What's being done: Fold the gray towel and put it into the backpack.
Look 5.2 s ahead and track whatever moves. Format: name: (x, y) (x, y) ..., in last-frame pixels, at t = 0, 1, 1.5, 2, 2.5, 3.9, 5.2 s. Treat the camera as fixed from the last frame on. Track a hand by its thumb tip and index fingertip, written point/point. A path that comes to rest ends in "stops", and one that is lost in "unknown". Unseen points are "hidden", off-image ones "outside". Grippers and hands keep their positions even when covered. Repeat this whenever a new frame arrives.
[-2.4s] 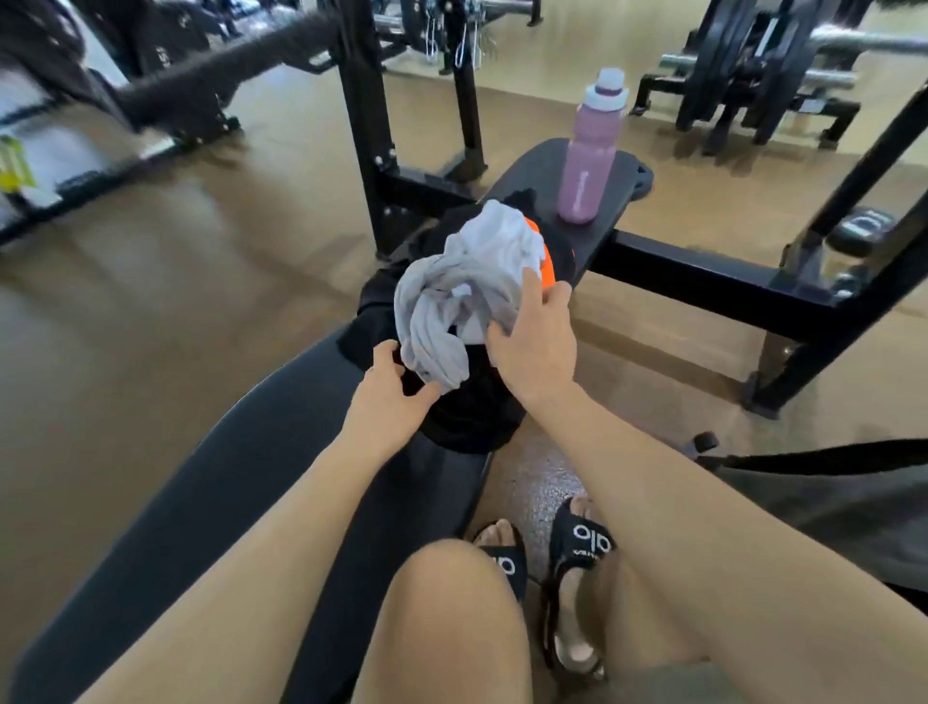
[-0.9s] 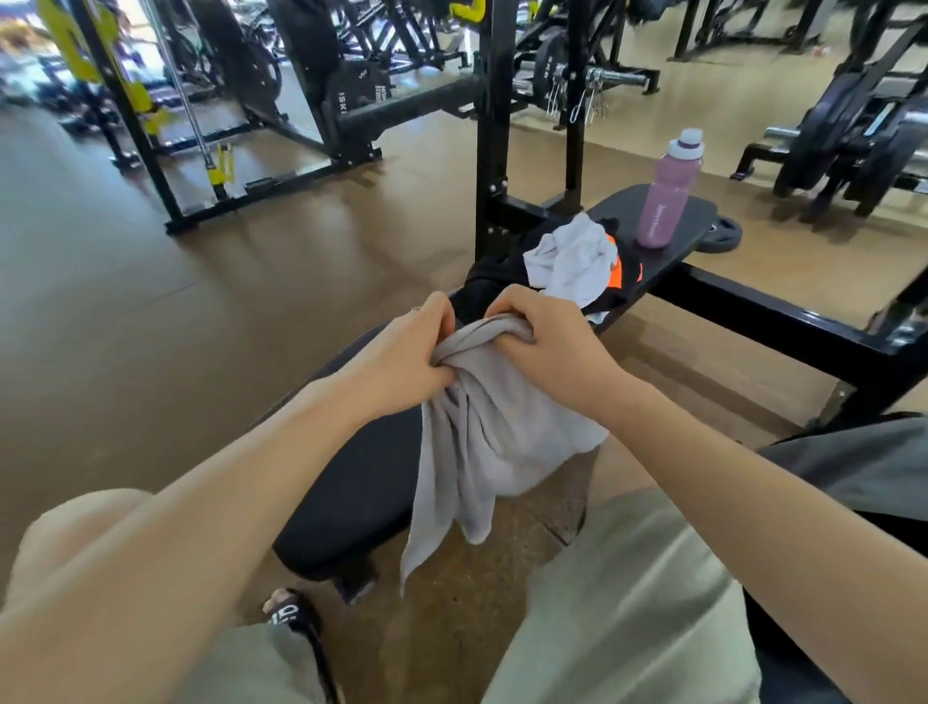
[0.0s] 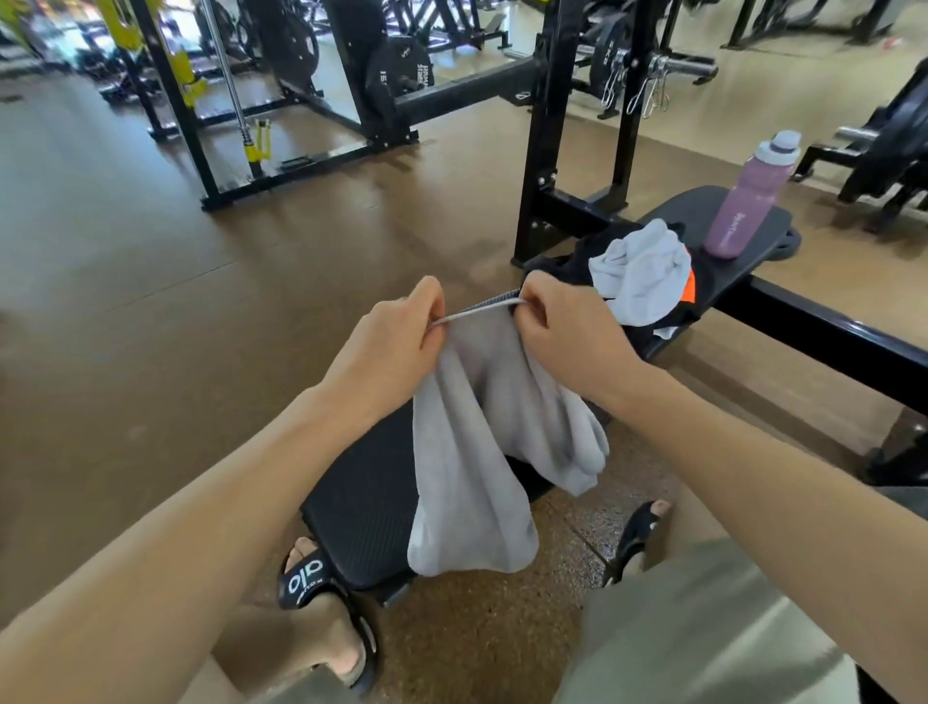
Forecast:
gray towel: (486, 421) (477, 420) (469, 411) (454, 390) (413, 413) (415, 421) (455, 412)
left hand: (435, 319)/(433, 321) (471, 295)/(451, 339) (446, 329)/(439, 330) (389, 346)/(383, 353) (353, 352)/(339, 362) (417, 337)/(408, 354) (417, 360)/(410, 362)
right hand: (525, 302)/(534, 317) (496, 229)/(494, 239) (508, 224)/(506, 231) (567, 254)/(570, 245) (551, 325)/(532, 343) (451, 362)/(446, 357) (445, 330)/(444, 340)

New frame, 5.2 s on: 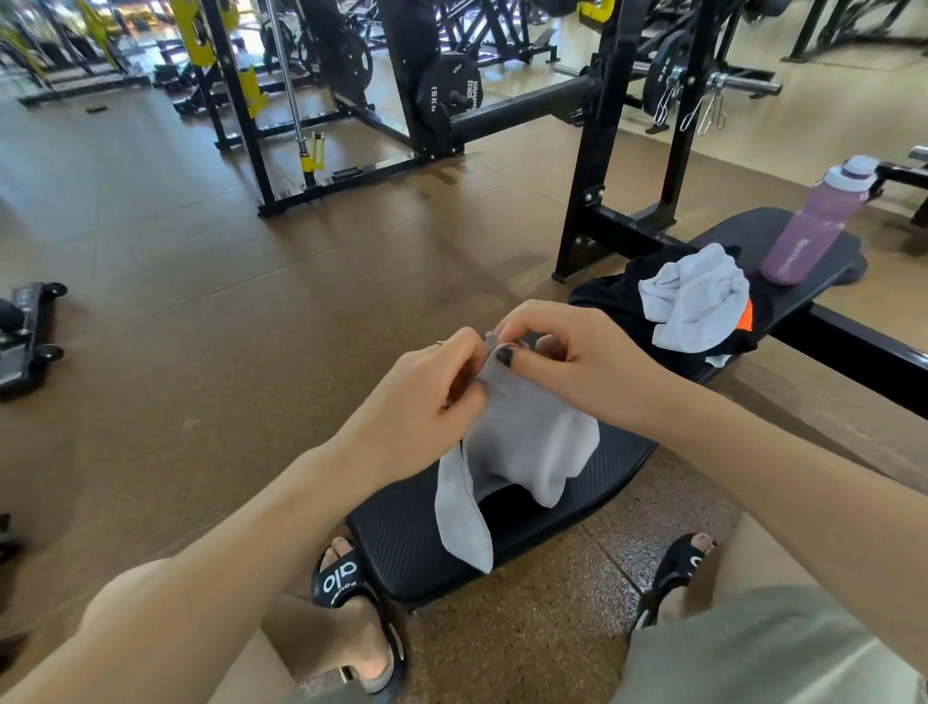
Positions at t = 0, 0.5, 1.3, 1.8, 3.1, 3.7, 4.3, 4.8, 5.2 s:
gray towel: (510, 435) (524, 433) (517, 385) (536, 382) (474, 365) (476, 352) (478, 423) (483, 442) (483, 435)
left hand: (475, 382)/(469, 384) (500, 410)/(482, 419) (422, 389)/(403, 395) (409, 430)/(396, 435) (325, 320)/(336, 314) (342, 294)/(333, 298) (399, 520)/(389, 527) (420, 560)/(408, 554) (459, 555)/(457, 541)
right hand: (504, 355)/(503, 365) (526, 343)/(531, 344) (607, 267)/(609, 265) (627, 253)/(626, 251) (636, 279)/(631, 277) (600, 244)/(595, 247) (614, 468)/(604, 464) (646, 493)/(627, 483) (573, 516)/(567, 505)

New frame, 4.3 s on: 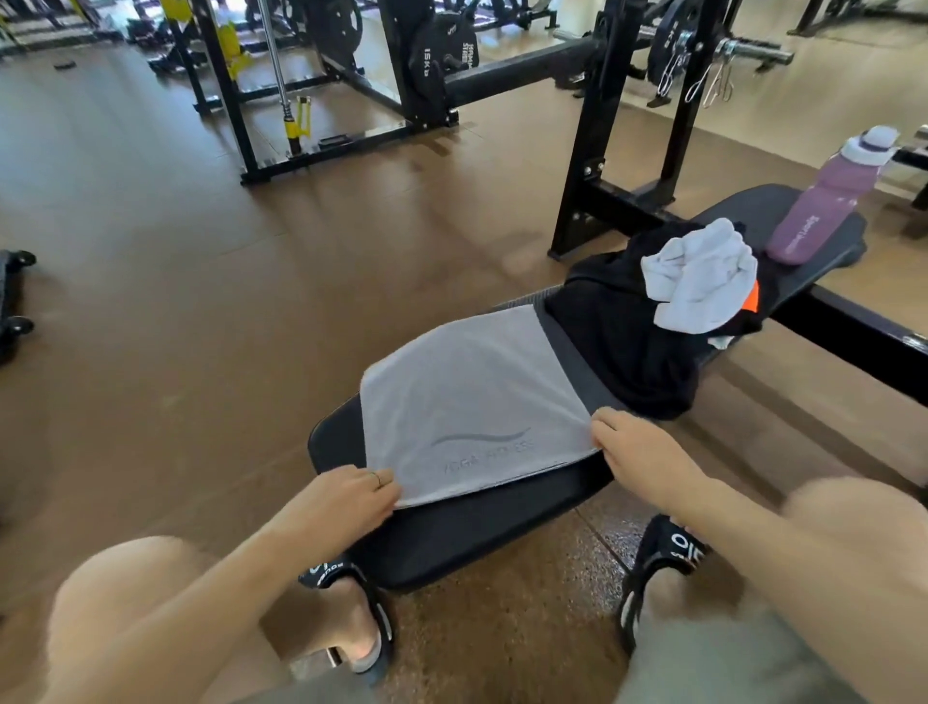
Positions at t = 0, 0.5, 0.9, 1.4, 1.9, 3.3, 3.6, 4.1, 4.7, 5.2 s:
gray towel: (471, 406) (476, 426) (476, 419) (477, 419) (478, 420) (473, 427) (475, 424) (475, 425) (476, 427) (482, 441)
left hand: (386, 507)/(376, 514) (408, 549)/(396, 543) (450, 543)/(448, 529) (443, 540)/(446, 531) (486, 509)/(491, 499) (523, 506)/(535, 491) (546, 501)/(544, 491) (547, 508)/(547, 498) (561, 520)/(552, 499) (458, 409)/(436, 363)
right hand: (611, 454)/(602, 450) (644, 480)/(625, 470) (569, 503)/(563, 493) (558, 490)/(559, 488) (546, 500)/(554, 495) (617, 508)/(601, 492) (604, 480)/(593, 478) (625, 512)/(608, 495) (567, 469)/(557, 426) (506, 367)/(508, 333)

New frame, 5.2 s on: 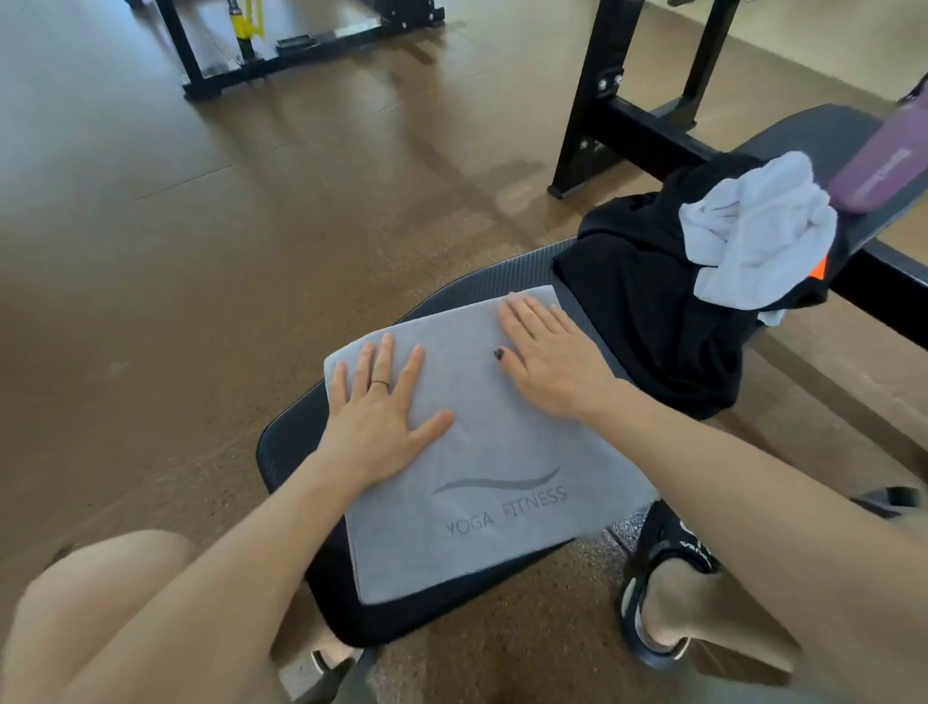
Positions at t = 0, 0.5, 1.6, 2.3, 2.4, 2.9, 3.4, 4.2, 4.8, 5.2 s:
gray towel: (476, 443) (470, 446) (469, 441) (528, 422) (527, 423) (528, 424) (533, 425) (535, 430) stops
left hand: (446, 408)/(417, 345) (419, 380)/(404, 334) (281, 376)/(309, 368) (491, 287)/(487, 296) (491, 287)/(488, 298) (498, 288)/(498, 297) (495, 290)/(492, 299) (574, 377)/(575, 376) (574, 372)/(578, 373) (569, 368)/(581, 359)
right hand: (506, 350)/(508, 304) (506, 333)/(515, 296) (419, 630)/(419, 627) (643, 462)/(632, 455) (642, 462)/(630, 458) (647, 463)/(648, 473) (646, 456)/(655, 466) (648, 453)/(652, 458) (644, 450)/(660, 457) (649, 452)/(661, 459)

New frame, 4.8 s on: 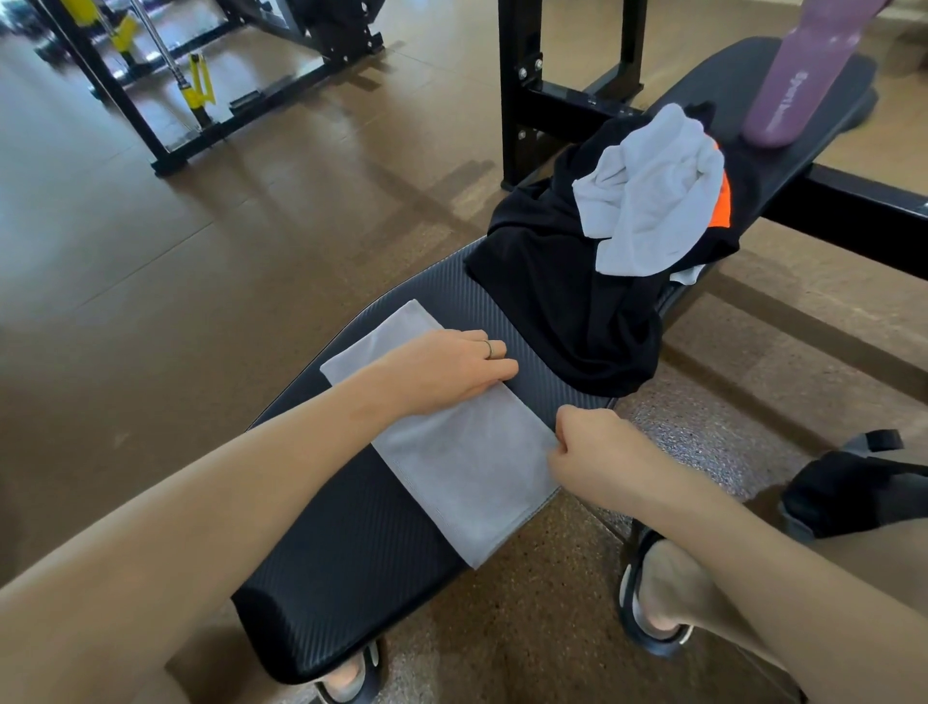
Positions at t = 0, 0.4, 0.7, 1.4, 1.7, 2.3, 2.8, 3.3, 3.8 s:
gray towel: (452, 435) (455, 441) (440, 413) (435, 422) (428, 435) (411, 454) (418, 447) (405, 441) (406, 456)
left hand: (486, 373)/(492, 373) (481, 370)/(494, 358) (535, 542)/(507, 477) (480, 551)/(469, 510) (454, 555)/(457, 533) (377, 507)/(377, 543) (380, 500)/(376, 488) (412, 553)/(408, 504) (355, 492)/(356, 477)
right hand: (559, 441)/(569, 446) (566, 442)/(577, 448) (578, 444)/(578, 450) (580, 506)/(505, 430) (555, 504)/(501, 459) (494, 451)/(523, 480) (491, 447)/(506, 441) (487, 520)/(445, 472) (467, 437)/(463, 429)

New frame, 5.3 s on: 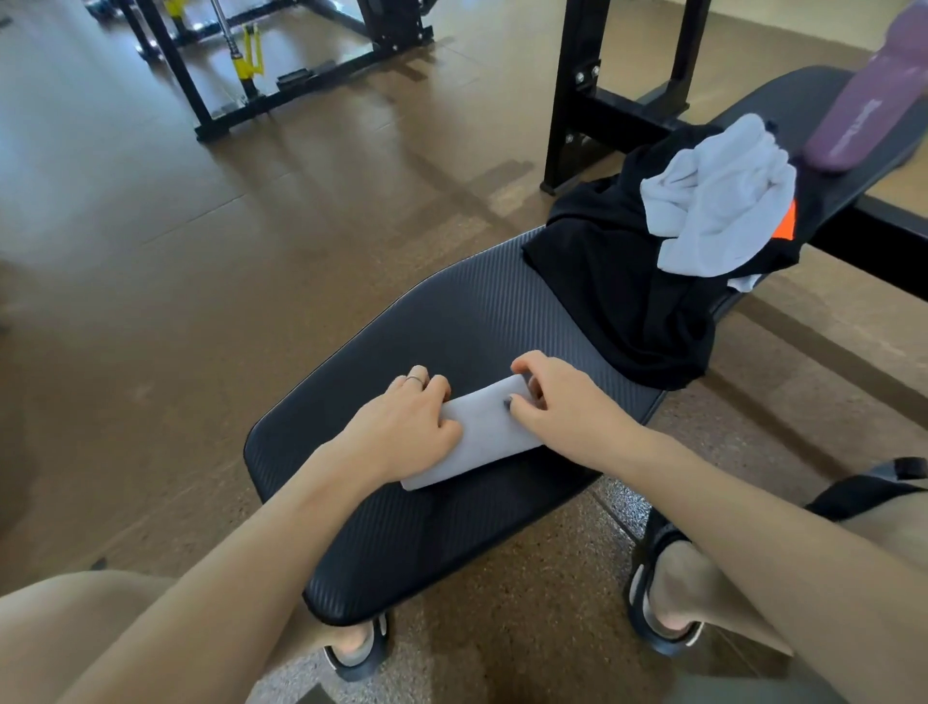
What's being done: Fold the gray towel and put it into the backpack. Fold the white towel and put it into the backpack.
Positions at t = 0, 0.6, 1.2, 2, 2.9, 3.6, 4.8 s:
gray towel: (476, 431) (599, 434) outside outside hidden hidden hidden
white towel: (719, 196) (719, 196) (719, 196) (719, 196) (719, 196) (685, 175) (431, 418)
left hand: (446, 413)/(441, 406) (586, 440)/(573, 432) outside outside (658, 326)/(652, 281) (593, 291)/(587, 274) (389, 423)/(369, 436)
right hand: (512, 392)/(511, 372) (643, 403)/(681, 314) outside outside (768, 294)/(772, 268) (603, 251)/(624, 264) (494, 427)/(484, 420)

